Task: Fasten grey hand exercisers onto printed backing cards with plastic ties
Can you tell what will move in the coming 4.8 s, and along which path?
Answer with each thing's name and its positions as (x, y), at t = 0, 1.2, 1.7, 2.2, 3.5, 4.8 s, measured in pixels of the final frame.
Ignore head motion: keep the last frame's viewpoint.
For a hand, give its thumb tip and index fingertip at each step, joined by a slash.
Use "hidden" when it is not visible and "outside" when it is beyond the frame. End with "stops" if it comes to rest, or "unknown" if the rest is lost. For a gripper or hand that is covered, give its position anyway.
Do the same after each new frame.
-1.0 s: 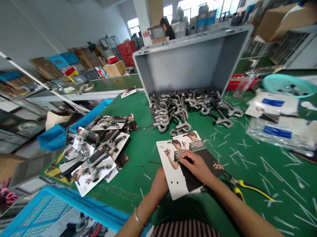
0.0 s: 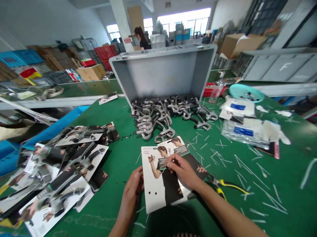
printed backing card: (167, 176) hidden hidden hidden (174, 188) (182, 195)
white plastic tie: hidden hidden hidden (223, 136) (166, 163) (173, 162)
right hand: (168, 162)/(168, 163) (204, 134)/(199, 131) (239, 131)/(235, 128) (223, 136)/(221, 136) (179, 165)/(176, 162) (170, 165)/(171, 167)

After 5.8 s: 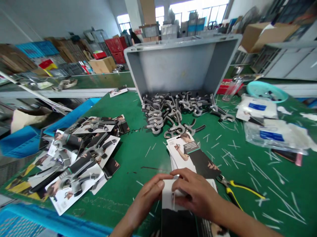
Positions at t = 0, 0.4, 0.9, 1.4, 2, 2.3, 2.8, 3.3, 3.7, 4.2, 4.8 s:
printed backing card: (191, 212) (190, 216) (194, 213) (189, 162) (193, 167) (191, 165) (190, 169) (191, 170) (190, 169) (190, 168) (193, 167)
grey hand exerciser: (193, 129) (193, 129) (193, 129) (194, 128) (188, 145) (188, 159) (188, 160) (188, 161) (188, 161) (188, 160) (190, 156)
white plastic tie: (173, 191) (172, 186) (178, 183) (165, 168) (176, 170) (177, 175) (179, 179) (180, 178) (180, 178) (180, 178) (183, 179)
left hand: (166, 182)/(171, 178) (173, 183)/(173, 181) (173, 184)/(174, 180) (176, 173)/(172, 168) (174, 151)/(173, 139) (177, 159)/(179, 154) (187, 152)/(188, 152) (187, 156)/(189, 157) (187, 156)/(188, 156) (188, 157)/(189, 157) (193, 164)/(194, 167)
right hand: (177, 197)/(174, 191) (174, 197)/(171, 193) (190, 189)/(184, 186) (202, 134)/(201, 131) (203, 148)/(197, 152) (200, 157)/(202, 166) (191, 164)/(190, 165) (190, 161)/(190, 165) (191, 162)/(190, 164) (191, 161)/(190, 163) (192, 158)/(188, 152)

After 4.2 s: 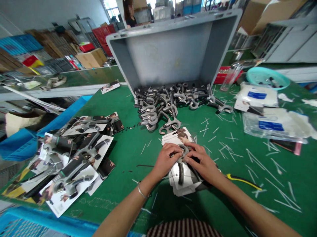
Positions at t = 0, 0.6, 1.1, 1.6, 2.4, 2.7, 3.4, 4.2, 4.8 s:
grey hand exerciser: (183, 157) (185, 153) (180, 163) (179, 163) (183, 162) stops
white plastic tie: (174, 176) (177, 177) (180, 178) (175, 180) (180, 178) (181, 178) (184, 178) stops
left hand: (183, 153)/(184, 154) (188, 161)/(189, 164) (191, 185)/(177, 172) (172, 181)/(174, 178) (182, 179)/(184, 181) (184, 179)/(184, 181) (182, 179)/(185, 183) (184, 180)/(184, 182) (186, 180)/(183, 182)
right hand: (186, 158)/(185, 160) (187, 155)/(183, 149) (191, 169)/(189, 169) (186, 176)/(188, 180) (190, 178)/(189, 178) (189, 177)/(191, 180) (189, 179)/(190, 183) (192, 181)/(190, 182) (193, 182)/(191, 184)

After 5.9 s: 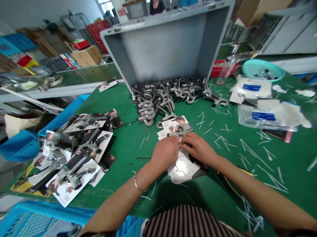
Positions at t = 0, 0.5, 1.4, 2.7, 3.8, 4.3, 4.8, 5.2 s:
printed backing card: (181, 142) (179, 136) (176, 155) (174, 151) (155, 128) (125, 123) (97, 118) (97, 118)
stack of printed backing cards: (184, 166) (184, 166) (184, 166) (184, 166) (184, 166) (184, 166) (186, 155) (184, 156)
grey hand exerciser: (181, 136) (177, 133) (175, 150) (172, 148) (154, 128) (124, 122) (95, 117) (95, 117)
yellow and black cutting pliers: (230, 176) (230, 176) (237, 163) (194, 154) (174, 155) (191, 174) (228, 147) (206, 143)
left hand: (178, 145)/(178, 147) (176, 149)/(175, 140) (169, 154)/(171, 154) (170, 155)/(169, 152) (156, 141)/(155, 137) unknown
right hand: (180, 147)/(182, 148) (179, 144)/(179, 145) (239, 166)/(229, 163) (200, 157)/(195, 153) (175, 159)/(174, 151) (189, 180)/(186, 171) (220, 152)/(221, 148) (198, 148)/(197, 148)

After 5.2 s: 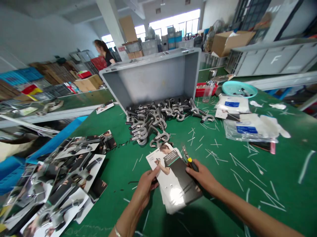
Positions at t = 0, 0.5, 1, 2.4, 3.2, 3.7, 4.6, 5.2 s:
stack of printed backing cards: (173, 178) (146, 190) (111, 178) (164, 208) (237, 165) (264, 152) hidden outside
yellow and black cutting pliers: (191, 163) (207, 158) (205, 134) (197, 137) stops
white plastic tie: hidden hidden hidden (277, 187) outside outside outside outside
left hand: (159, 166)/(162, 169) (143, 179)/(134, 169) (118, 170)/(111, 163) (161, 178)/(153, 167) (229, 157)/(225, 143) (251, 152)/(249, 137) outside outside/(139, 229)
right hand: (187, 167)/(187, 166) (202, 163)/(202, 161) (191, 137)/(191, 131) (279, 190)/(276, 191) outside outside outside outside

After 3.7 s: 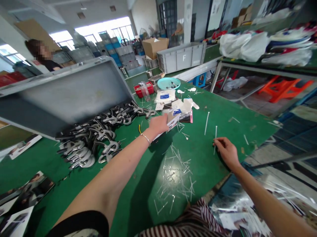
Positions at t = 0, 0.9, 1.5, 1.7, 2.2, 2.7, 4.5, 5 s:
stack of printed backing cards: (167, 126) (177, 230) outside (151, 227) (179, 210) (138, 186) hidden hidden
white plastic tie: (215, 140) (216, 141) (217, 140) (218, 139) (221, 141) (175, 177) hidden hidden
left hand: (168, 129)/(167, 119) outside/(173, 197) outside (153, 229)/(149, 208) (173, 199)/(163, 180) (124, 193)/(115, 182) unknown
right hand: (215, 141)/(215, 141) (217, 142)/(217, 141) (216, 141)/(215, 140) (218, 142)/(217, 140) (220, 144)/(219, 142) (175, 178)/(176, 178) (136, 111)/(136, 107) (141, 107)/(140, 104)

